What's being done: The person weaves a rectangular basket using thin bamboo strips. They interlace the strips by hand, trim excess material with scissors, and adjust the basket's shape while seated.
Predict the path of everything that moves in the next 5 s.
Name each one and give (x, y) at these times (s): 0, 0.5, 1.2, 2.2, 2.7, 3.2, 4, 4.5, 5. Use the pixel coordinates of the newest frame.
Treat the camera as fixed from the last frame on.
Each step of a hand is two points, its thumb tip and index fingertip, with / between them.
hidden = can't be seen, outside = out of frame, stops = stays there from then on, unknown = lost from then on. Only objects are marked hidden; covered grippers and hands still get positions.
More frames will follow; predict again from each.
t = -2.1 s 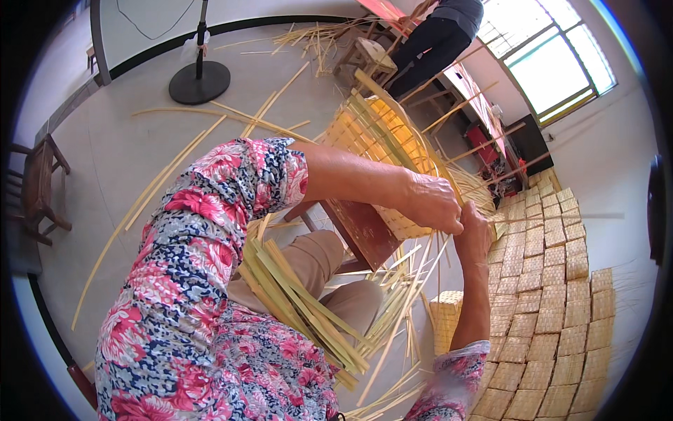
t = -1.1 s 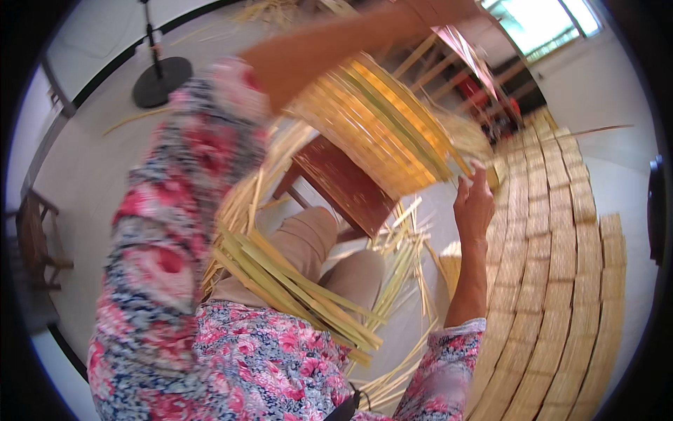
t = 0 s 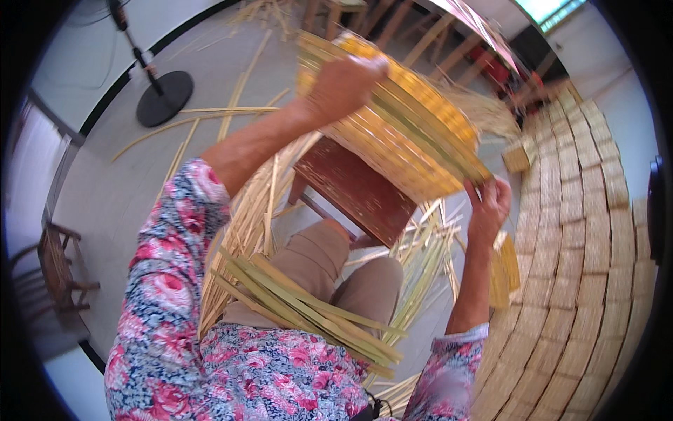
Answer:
woven rectangular bamboo basket: (391, 121) (409, 143) (408, 150) hidden hidden hidden hidden (414, 141) (414, 141)
flat yellow bamboo strip: hidden hidden hidden (316, 324) (321, 322) (341, 306) (357, 286) (373, 239) (401, 216)
flat yellow bamboo strip: (405, 98) (416, 112) (429, 120) hidden hidden hidden hidden (438, 128) (438, 128)
left hand: (374, 75)/(382, 69) (370, 106)/(375, 88) (368, 74)/(367, 70) (247, 282)/(263, 273) (243, 269)/(259, 263) (253, 243)/(252, 241) (259, 208)/(253, 213) (291, 153)/(292, 162) (332, 105)/(326, 116)
right hand: (490, 180)/(488, 179) (506, 204)/(505, 201) (511, 211)/(510, 206) (397, 355)/(399, 350) (388, 367)/(396, 357) (431, 342)/(425, 347) (439, 330)/(429, 334) (454, 321)/(449, 324) (447, 313)/(443, 315)

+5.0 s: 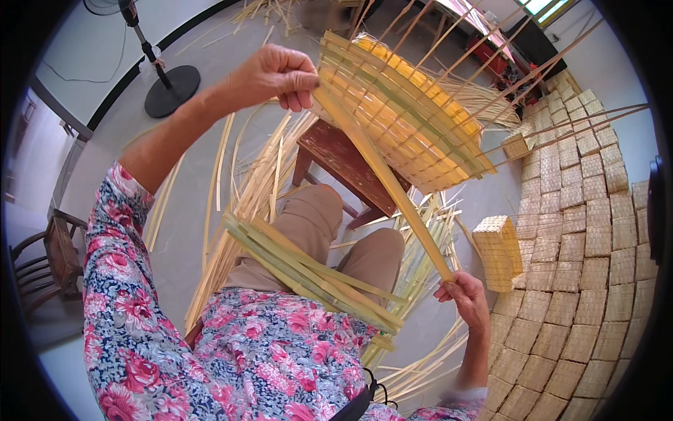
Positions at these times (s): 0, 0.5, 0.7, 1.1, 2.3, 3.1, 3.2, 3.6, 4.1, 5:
woven rectangular bamboo basket: (400, 118) (400, 118) (400, 118) (400, 118) (400, 118) (399, 117) (396, 116) (398, 119) (400, 119) (412, 130)
flat yellow bamboo strip: (389, 181) (394, 179) (403, 188) (402, 176) (413, 142) (563, 160) (565, 162) (572, 177) (557, 162) (576, 165)
left hand: (316, 79)/(311, 91) (316, 60)/(309, 71) (311, 63)/(305, 72) (305, 63)/(303, 74) (336, 29)/(344, 35) (397, 28)/outside (398, 35)/(394, 15) (436, 50)/(437, 21) (473, 75)/(476, 50) (517, 127)/(522, 131)
right hand: (445, 284)/(442, 286) (448, 276)/(440, 280) (456, 276)/(446, 274) (466, 271)/(456, 273) (455, 274)/(451, 277) (486, 165)/(483, 162) (483, 165)/(480, 162) (479, 171)/(475, 171) (475, 166)/(471, 164) (485, 170)/(483, 164)

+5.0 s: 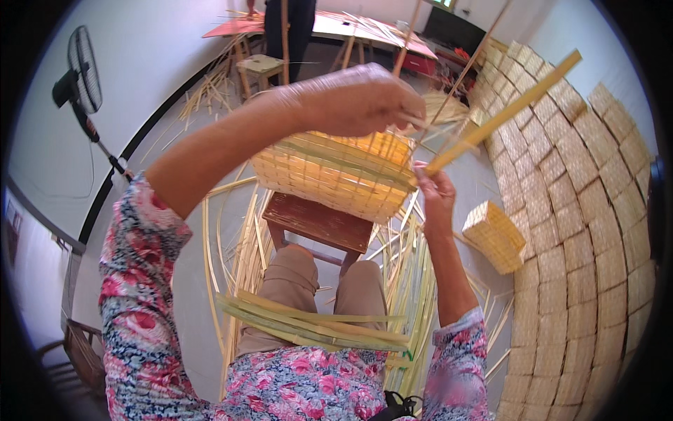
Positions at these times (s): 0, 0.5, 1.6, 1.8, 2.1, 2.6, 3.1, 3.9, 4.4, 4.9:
woven rectangular bamboo basket: (336, 168) (318, 173) (320, 146) (321, 143) (323, 141) (314, 140) (315, 143) (325, 153) (336, 160) (343, 163)
flat yellow bamboo strip: (505, 114) (551, 132) (312, 106) (328, 102) (318, 88) (312, 98) (315, 105) (329, 119) (344, 123) (352, 126)
left hand: (405, 123)/(415, 122) (379, 167)/(425, 163) (194, 1)/outside (221, 67)/(207, 46) (303, 116)/(311, 81) (295, 112)/(308, 92) (241, 90)/(227, 71) (239, 98)/(239, 101) (280, 112)/(283, 101) (302, 114)/(301, 111)
right hand: (420, 169)/(417, 165) (420, 163)/(416, 158) (408, 147)/(405, 143) (426, 146)/(419, 143) (438, 137)/(431, 134) (432, 139)/(426, 137) (442, 148)/(437, 146) (451, 158)/(446, 155) (450, 160)/(445, 159) (446, 158)/(441, 158)

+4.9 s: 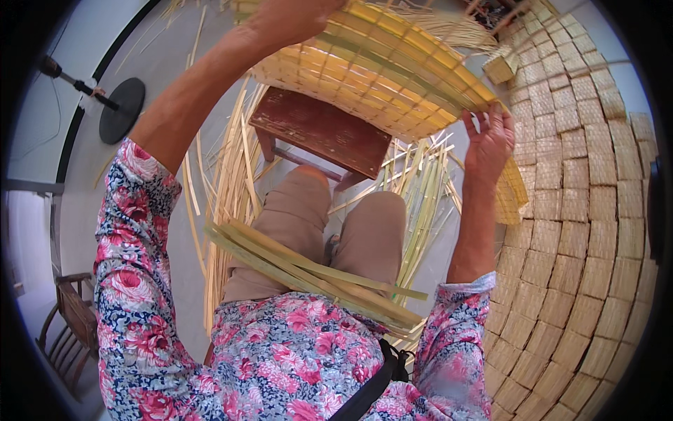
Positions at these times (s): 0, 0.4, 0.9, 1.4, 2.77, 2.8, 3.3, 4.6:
woven rectangular bamboo basket: (368, 72) (373, 69) (363, 71) (368, 67) (345, 74) (346, 74) (350, 78) (350, 63)
flat yellow bamboo strip: (394, 32) (364, 25) (369, 36) (371, 27) (384, 52) (385, 53) (398, 61) (374, 19)
left hand: (326, 4)/(326, 0) (406, 74)/(436, 46) (444, 108)/(445, 101) (455, 113)/(455, 109) (438, 124)/(458, 82) (437, 123)/(457, 82) (429, 127)/(449, 90) (260, 8)/(262, 0)
right hand: (496, 104)/(490, 102) (483, 110)/(475, 106) (480, 129)/(460, 117) (474, 127)/(439, 94) (445, 108)/(432, 116) (445, 107)/(432, 116) (446, 104)/(436, 115) (358, 166)/(357, 164)

